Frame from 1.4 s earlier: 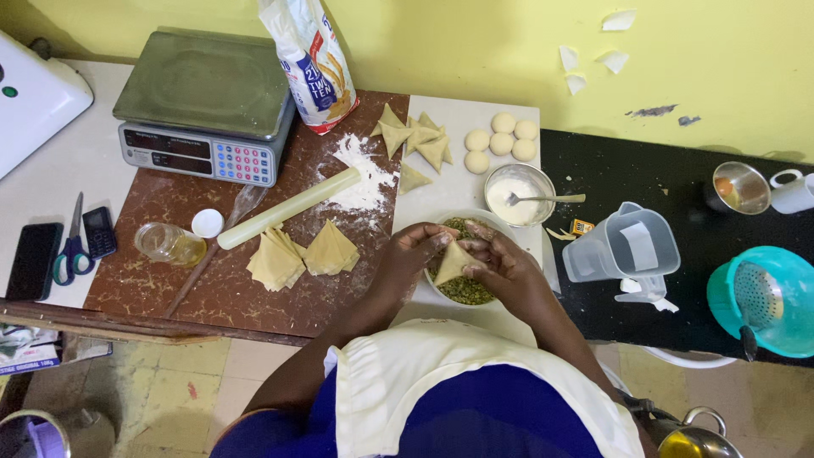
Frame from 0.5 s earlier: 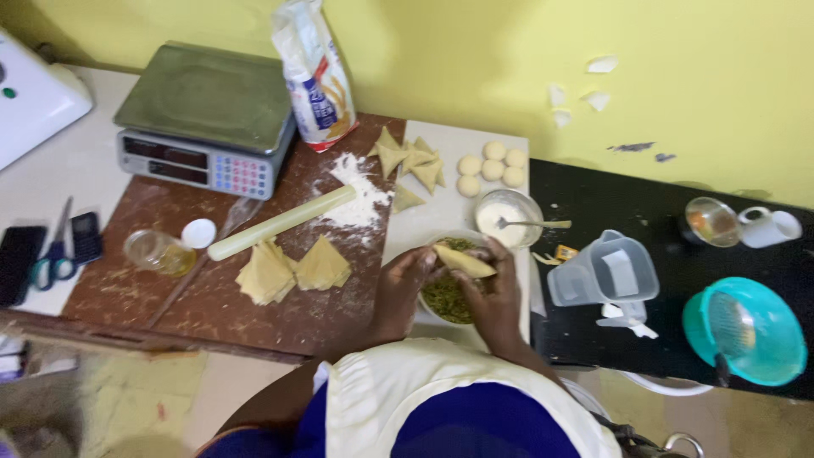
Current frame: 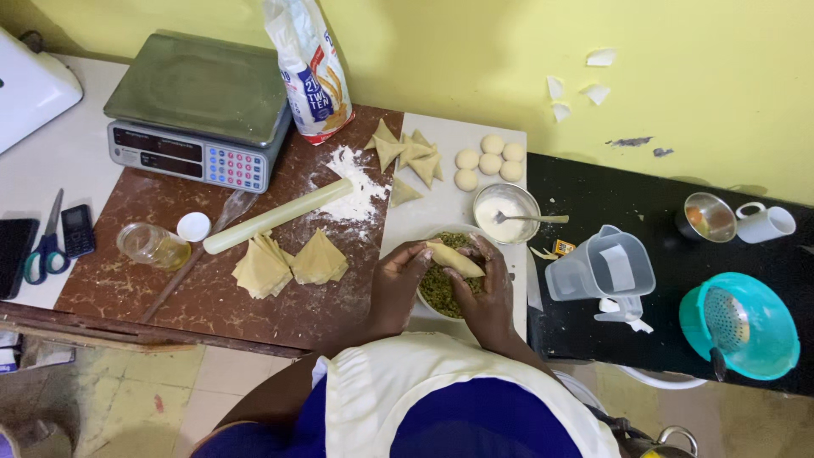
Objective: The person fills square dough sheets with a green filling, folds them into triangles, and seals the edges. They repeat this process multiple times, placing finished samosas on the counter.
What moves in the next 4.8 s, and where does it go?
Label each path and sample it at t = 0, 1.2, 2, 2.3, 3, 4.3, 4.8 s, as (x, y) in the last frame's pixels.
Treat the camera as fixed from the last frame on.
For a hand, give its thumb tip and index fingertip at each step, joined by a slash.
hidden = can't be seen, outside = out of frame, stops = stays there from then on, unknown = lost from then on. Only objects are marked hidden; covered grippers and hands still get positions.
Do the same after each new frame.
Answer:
folded triangular samosa: (454, 260) (454, 281) (460, 258) (459, 282) (454, 272) (435, 248) (407, 176)
left hand: (428, 252)/(435, 243) (428, 269)/(431, 262) (440, 273)/(443, 261) (420, 250)/(453, 257) (446, 283)/(452, 265) (396, 244)/(426, 246) (317, 259)/(306, 246)
right hand: (451, 271)/(478, 238) (463, 277)/(449, 250) (468, 266)/(483, 227) (473, 285)/(472, 240) (466, 270)/(470, 239) (437, 243)/(448, 231) (441, 143)/(451, 126)

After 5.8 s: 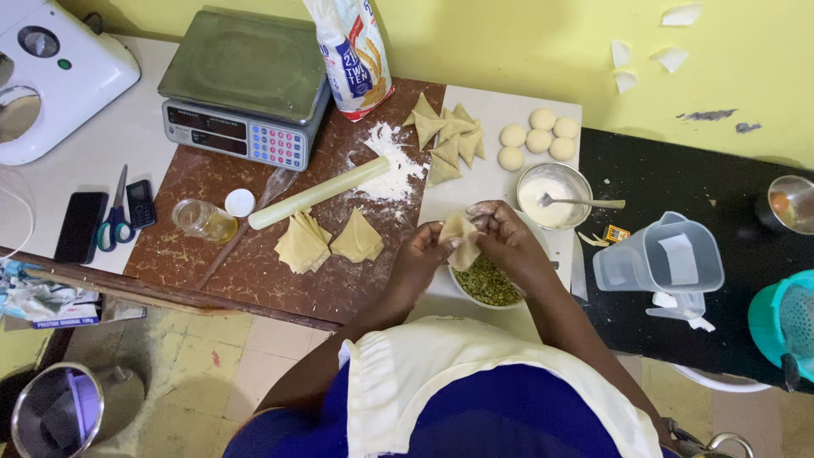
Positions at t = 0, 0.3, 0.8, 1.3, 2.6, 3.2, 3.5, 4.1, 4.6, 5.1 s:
dough sheet wrapper: (459, 239) (476, 237) (486, 252) (492, 274) (496, 300) (441, 253) (448, 253) (445, 252) (467, 251) (449, 246)
metal spoon: (529, 262) (529, 262) (529, 262) hidden hidden hidden hidden (503, 254) (505, 242) (483, 265)
left hand: (456, 245)/(454, 233) (454, 235)/(454, 228) (487, 287)/(485, 279) (493, 308)/(483, 246) (507, 309)/(513, 275) (460, 288)/(454, 257) (464, 282)/(455, 251) (461, 279)/(455, 251) (486, 281)/(478, 243) (447, 263)/(450, 226)
right hand: (469, 234)/(468, 210) (470, 245)/(488, 226) (505, 242)/(507, 225) (510, 259)/(502, 236) (498, 271)/(484, 239) (526, 259)/(527, 258) (535, 239)/(534, 233) (508, 256)/(514, 251) (520, 248)/(522, 252) (495, 260)/(501, 264)

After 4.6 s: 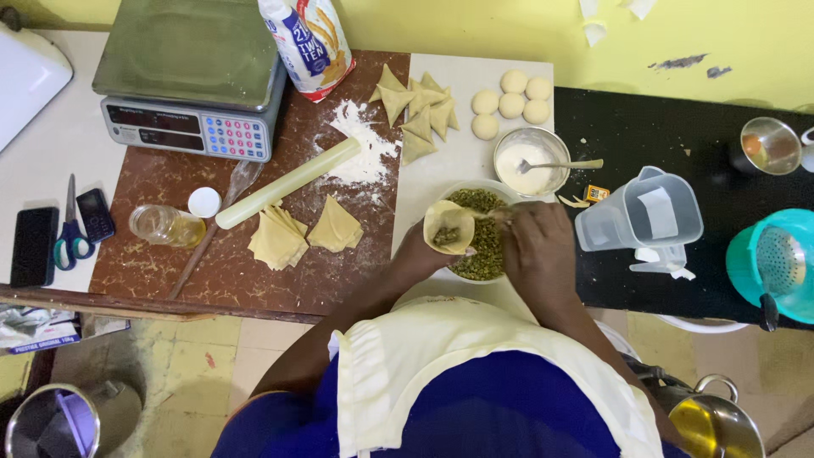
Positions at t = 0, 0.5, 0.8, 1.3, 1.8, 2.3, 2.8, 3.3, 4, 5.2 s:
dough sheet wrapper: (448, 228) (429, 224) (435, 220) (445, 230) (460, 241) (461, 231) (467, 238) (461, 240) (476, 221) (439, 217)
metal spoon: (486, 215) (467, 238) (505, 219) (505, 212) (479, 236) (493, 219) hidden hidden (507, 207) hidden
left hand: (470, 257)/(459, 217) (429, 242)/(428, 203) (458, 241)/(440, 208) (469, 253)/(459, 214) (475, 269)/(481, 211) (477, 257)/(478, 225) (481, 257)/(476, 218) (486, 262)/(468, 205) (487, 259)/(481, 248) (458, 239)/(465, 214)
right hand: (502, 221)/(504, 224) (478, 233)/(484, 236) (506, 218)/(511, 216) (518, 227)/(522, 225) (493, 225)/(496, 221) (479, 231)/(486, 220) (489, 232)/(488, 229) (478, 239)/(476, 228) (487, 213)/(499, 208) (491, 230)/(503, 230)

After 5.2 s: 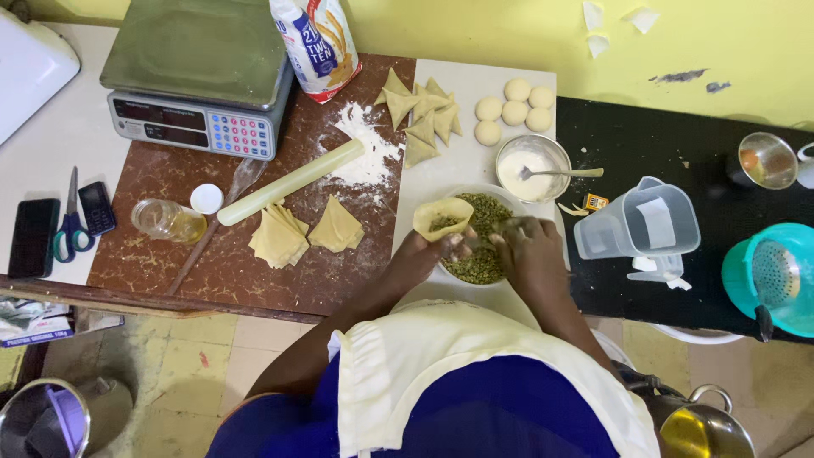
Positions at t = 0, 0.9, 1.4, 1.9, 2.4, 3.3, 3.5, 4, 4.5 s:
dough sheet wrapper: (441, 219) (459, 226) (435, 218) (431, 222) (435, 224) (447, 229) (449, 229) (464, 243) (474, 224)
metal spoon: hidden (498, 254) (478, 242) (474, 242) (477, 237) (485, 222) (479, 227) hidden hidden
left hand: (460, 241)/(467, 217) (455, 251)/(462, 227) (437, 240)/(437, 216) (435, 245)/(433, 218) (433, 246)/(433, 224) (451, 249)/(452, 221) (456, 250)/(456, 224) (462, 266)/(465, 237) (468, 245)/(475, 218)
right hand: (493, 233)/(505, 234) (513, 204)/(512, 185) (499, 247)/(500, 235) (494, 246)/(495, 240) (489, 234)/(487, 228) (493, 223)/(505, 235) (483, 231)/(497, 235) (492, 239)/(488, 242) (503, 267)/(513, 243)

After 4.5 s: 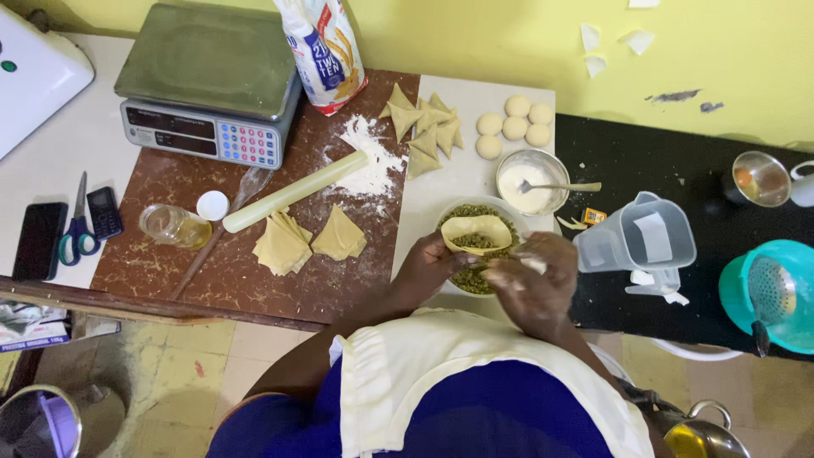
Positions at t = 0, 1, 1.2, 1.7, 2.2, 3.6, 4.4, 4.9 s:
left hand: (469, 255)/(476, 229) (478, 256)/(487, 233) (485, 265)/(488, 247) (481, 256)/(482, 241) (482, 251)/(483, 241) (470, 247)/(473, 232) (468, 240)/(468, 225) (477, 240)/(479, 228)
right hand: (504, 274)/(514, 250) (481, 265)/(480, 250) (489, 260)/(493, 247) (487, 246)/(488, 242) (488, 251)/(497, 246) (554, 220)/(556, 223) (594, 183)/(569, 194) (553, 241)/(505, 239)

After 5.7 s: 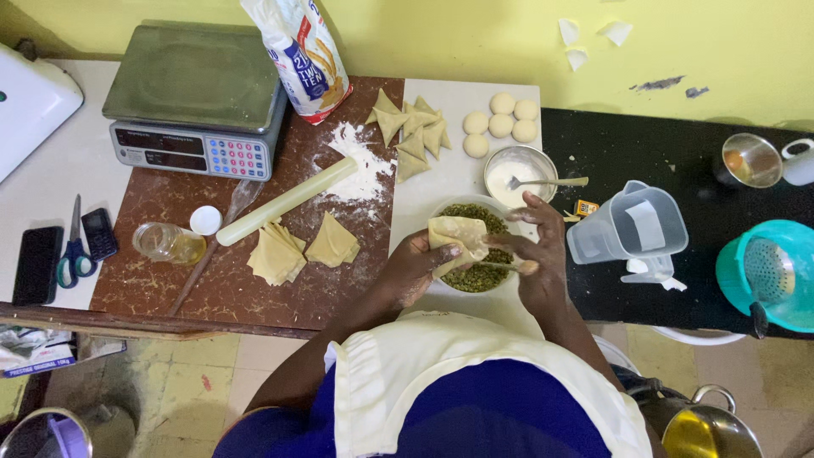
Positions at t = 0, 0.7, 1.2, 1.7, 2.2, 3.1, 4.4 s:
dough sheet wrapper: (458, 242) (462, 251) (457, 257) (458, 261) (463, 255) (458, 238) (465, 249)
left hand: (459, 249)/(463, 235) (461, 264)/(464, 246) (459, 266)/(465, 251) (457, 270)/(468, 255) (467, 268)/(472, 251) (459, 249)/(462, 236) (459, 255)/(470, 247)
right hand: (544, 264)/(498, 264) (546, 264)/(498, 269) (525, 315)/(486, 265) (508, 277)/(503, 218) (523, 182)/(533, 199) (488, 255)/(471, 221) (481, 270)/(459, 232)

